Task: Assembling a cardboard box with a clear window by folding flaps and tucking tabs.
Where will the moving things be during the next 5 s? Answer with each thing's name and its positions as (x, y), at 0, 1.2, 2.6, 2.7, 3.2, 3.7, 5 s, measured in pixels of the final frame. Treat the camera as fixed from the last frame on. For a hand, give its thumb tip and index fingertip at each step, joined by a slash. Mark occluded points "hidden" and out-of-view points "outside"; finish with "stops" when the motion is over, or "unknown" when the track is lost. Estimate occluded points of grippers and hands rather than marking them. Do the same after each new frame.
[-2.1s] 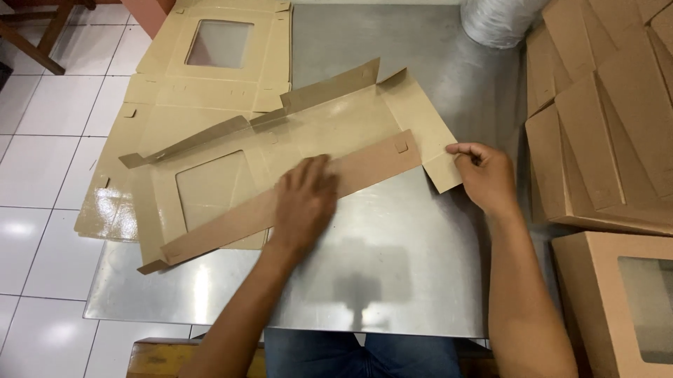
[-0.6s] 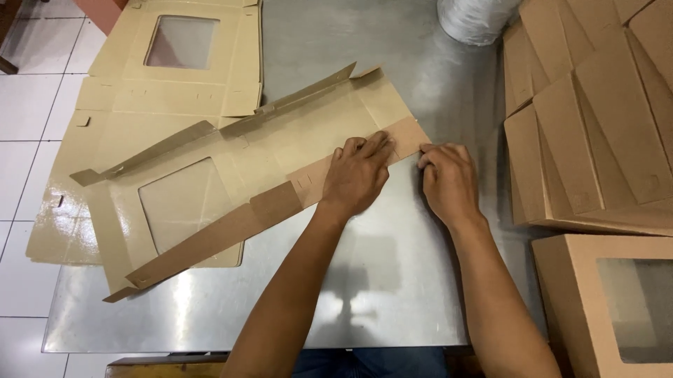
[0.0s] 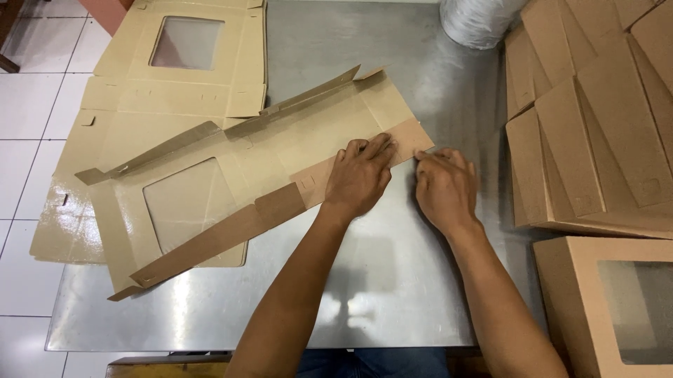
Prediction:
brown cardboard box with clear window: (253, 172) (254, 171) (255, 171) (256, 168) (256, 182) (270, 244) (353, 121)
left hand: (386, 170)/(393, 145) (386, 170)/(393, 145) (382, 190)/(389, 159) (368, 210)/(370, 172) (241, 250)/(245, 238) (235, 327)/(250, 309) (352, 271)/(351, 220)
right hand: (426, 171)/(422, 179) (425, 161)/(423, 175) (439, 158)/(433, 162) (442, 159)/(434, 160) (448, 153)/(446, 129) (288, 203)/(266, 146) (415, 71)/(420, 81)

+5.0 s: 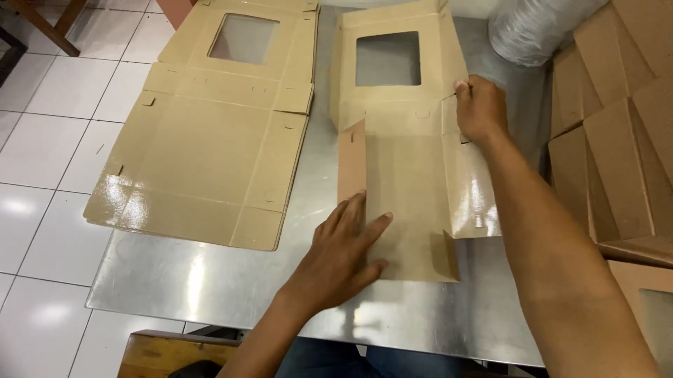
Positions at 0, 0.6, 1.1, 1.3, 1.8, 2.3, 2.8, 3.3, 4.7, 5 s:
brown cardboard box with clear window: (393, 122) (393, 120) (398, 129) (400, 128) (410, 126) (395, 123) (385, 120) stops
left hand: (380, 266)/(385, 215) (346, 205)/(324, 173) (352, 282)/(324, 182) (356, 242)/(324, 186) (338, 177)/(324, 175) (330, 189)/(317, 185) (337, 193)/(321, 185) (346, 200)/(326, 176) (452, 185)/(433, 201) (451, 184)/(430, 202)
right hand: (458, 80)/(461, 91) (454, 127)/(455, 110) (469, 163)/(458, 156) (474, 169)/(463, 159) (447, 211)/(447, 183) (444, 186)/(447, 190) (442, 181)/(451, 176) (457, 180)/(461, 189) (457, 188)/(457, 159) (458, 187)/(454, 160)

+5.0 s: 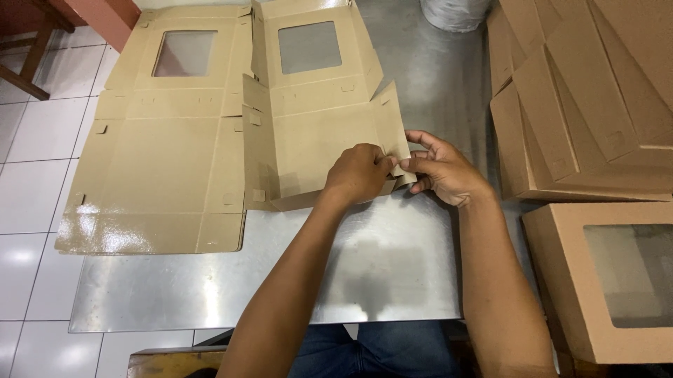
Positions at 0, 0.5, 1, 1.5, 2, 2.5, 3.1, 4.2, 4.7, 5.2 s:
left hand: (395, 160)/(380, 180) (395, 160)/(383, 177) (383, 159)/(379, 176) (389, 170)/(379, 161) (389, 167)/(382, 160) (385, 161)/(381, 155) (288, 192)/(276, 197) (320, 189)/(328, 203) stops
right hand: (402, 161)/(400, 136) (395, 162)/(396, 137) (403, 160)/(398, 143) (401, 160)/(395, 145) (398, 162)/(392, 145) (392, 158)/(391, 153) (434, 149)/(442, 162) (326, 191)/(342, 202) (325, 191)/(340, 202) (343, 178)/(342, 184)

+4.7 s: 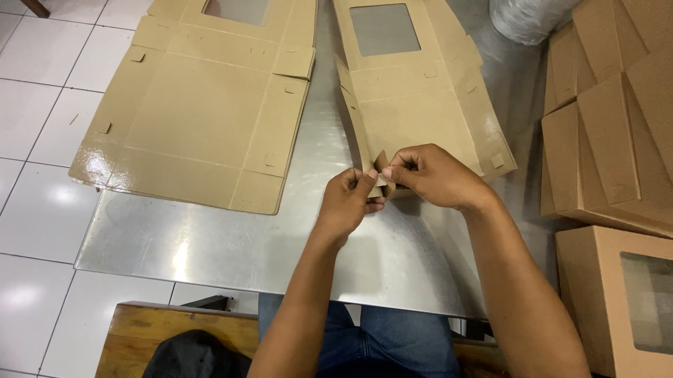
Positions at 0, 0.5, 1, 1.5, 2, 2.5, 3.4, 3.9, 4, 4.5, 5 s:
left hand: (374, 169)/(380, 183) (376, 168)/(379, 183) (383, 171)/(385, 185) (390, 168)/(385, 186) (383, 174)/(371, 185) (359, 175)/(347, 198) (364, 178)/(346, 198) (367, 176)/(346, 201) (362, 178)/(348, 204) (348, 179)/(344, 204) (357, 177)/(347, 204)
right hand: (382, 172)/(392, 186) (401, 162)/(396, 169) (393, 178)/(393, 182) (385, 179)/(390, 182) (384, 181)/(392, 180) (369, 165)/(371, 173) (373, 152)/(376, 163) (374, 153)/(378, 163) (375, 152)/(379, 162) (484, 117)/(491, 114) (474, 177)/(481, 185)

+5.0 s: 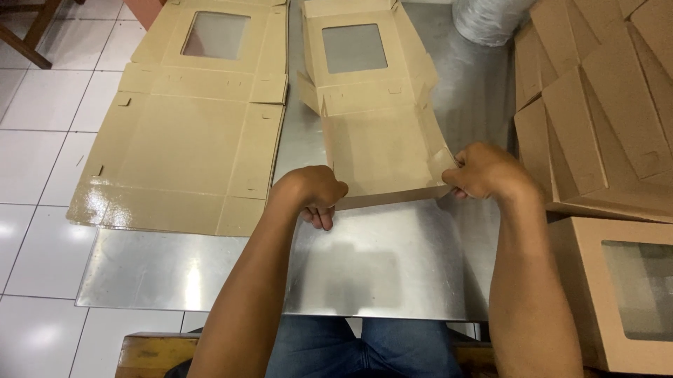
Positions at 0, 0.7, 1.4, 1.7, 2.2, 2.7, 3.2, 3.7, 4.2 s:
brown cardboard box with clear window: (368, 108) (368, 104) (372, 103) (372, 101) (373, 100) (376, 100) (381, 110) (387, 117) (387, 114)
left hand: (335, 191)/(329, 218) (335, 186)/(329, 216) (331, 109)/(307, 105) (318, 106)/(314, 80) (335, 100)/(318, 53) (341, 97)/(328, 82) (333, 109)/(323, 106) (342, 109)/(327, 101) (328, 90)/(315, 96)
right hand: (451, 179)/(459, 187) (449, 172)/(455, 184) (426, 103)/(445, 94) (432, 99)/(422, 78) (420, 90)/(424, 37) (416, 88)/(423, 61) (433, 114)/(437, 112) (455, 114)/(462, 111) (442, 107)/(439, 106)

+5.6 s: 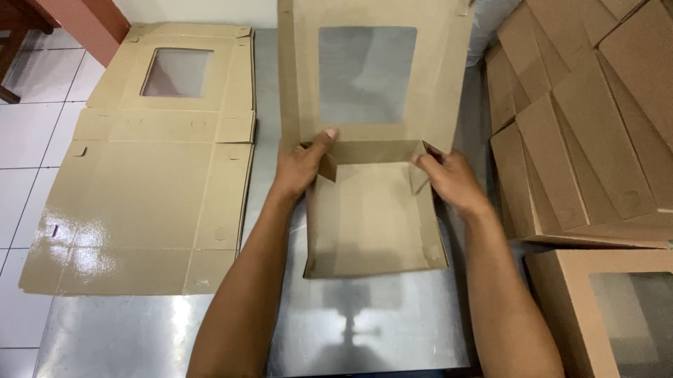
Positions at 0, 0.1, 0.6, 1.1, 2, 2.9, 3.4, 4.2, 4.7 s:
brown cardboard box with clear window: (371, 151) (366, 149) (355, 155) (349, 142) (345, 145) (344, 148) (343, 149) (344, 151) (350, 150)
left hand: (333, 131)/(328, 132) (327, 130)/(321, 129) (295, 164)/(296, 164) (300, 138)/(284, 145) (404, 147)/(399, 162) (400, 149)/(398, 165) (404, 150)/(401, 161) (397, 162)/(398, 164) (388, 169)/(386, 166)
right hand: (415, 159)/(418, 168) (411, 153)/(403, 144) (406, 160)/(406, 147) (399, 150)/(395, 139) (401, 167)/(398, 145) (409, 158)/(404, 144) (414, 153)/(409, 142) (400, 153)/(400, 144) (412, 155)/(413, 173)

